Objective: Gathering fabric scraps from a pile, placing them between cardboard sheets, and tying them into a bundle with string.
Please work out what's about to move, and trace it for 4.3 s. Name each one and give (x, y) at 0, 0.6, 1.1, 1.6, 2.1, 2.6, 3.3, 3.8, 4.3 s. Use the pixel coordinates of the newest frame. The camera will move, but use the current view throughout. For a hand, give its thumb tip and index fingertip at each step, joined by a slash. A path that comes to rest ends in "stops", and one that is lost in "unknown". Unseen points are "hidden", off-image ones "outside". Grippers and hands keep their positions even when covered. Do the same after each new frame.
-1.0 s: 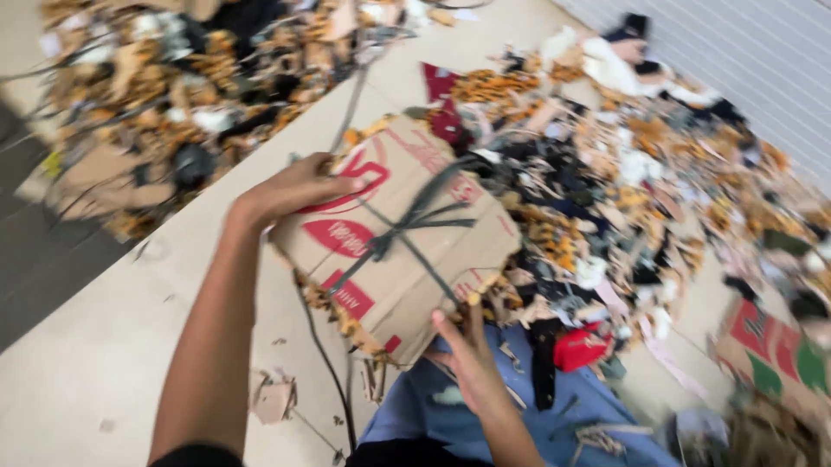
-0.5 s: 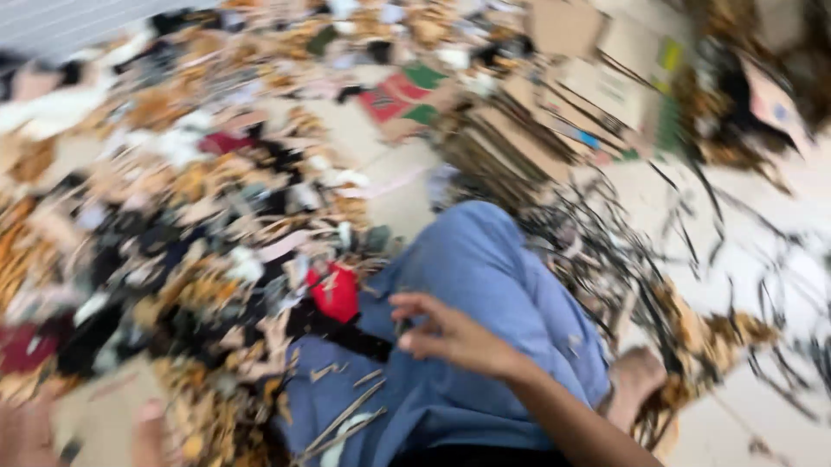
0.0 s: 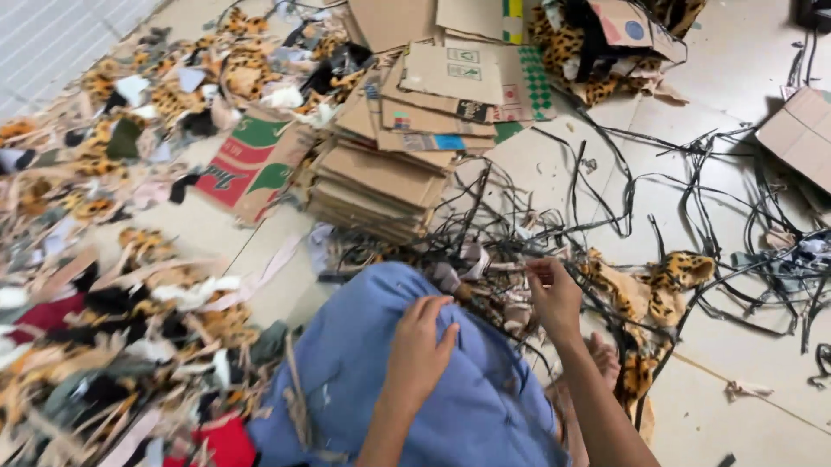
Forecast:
black string: hidden (478, 260) (244, 316) (254, 303) (268, 314) (249, 315) (222, 330) stops
black string: hidden hidden hidden hidden hidden hidden (475, 306) (537, 334) (441, 324)
left hand: (453, 325)/(450, 299) (457, 257)/(462, 271) outside (101, 401)/(44, 393) (185, 382)/(184, 380) (218, 348)/(204, 334) (465, 314)/(466, 319) (472, 420)/(474, 429) (236, 463)/(241, 458)
right hand: (528, 272)/(525, 265) (499, 257)/(495, 249) (358, 221)/(359, 214) (249, 269)/(233, 248) (259, 294)/(256, 294) (248, 300)/(241, 293) (486, 291)/(478, 294) (568, 246)/(565, 255) (458, 136)/(461, 140)

